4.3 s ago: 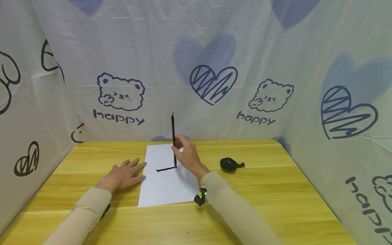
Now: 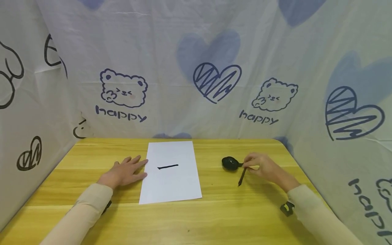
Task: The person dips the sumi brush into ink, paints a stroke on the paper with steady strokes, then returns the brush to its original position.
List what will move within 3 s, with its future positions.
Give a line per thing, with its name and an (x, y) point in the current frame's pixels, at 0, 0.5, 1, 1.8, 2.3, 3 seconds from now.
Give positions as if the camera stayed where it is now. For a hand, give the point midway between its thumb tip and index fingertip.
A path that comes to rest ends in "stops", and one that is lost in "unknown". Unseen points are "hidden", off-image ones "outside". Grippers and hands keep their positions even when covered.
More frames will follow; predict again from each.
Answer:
black sumi brush: (244, 172) (243, 177) (241, 179) (243, 182) (243, 184) (245, 184)
right hand: (241, 166) (239, 172) (236, 175) (237, 178) (238, 179) (239, 162)

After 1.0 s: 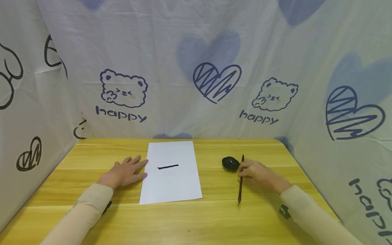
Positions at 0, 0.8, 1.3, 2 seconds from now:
right hand: (236, 174) (237, 178) (238, 179) (239, 162)

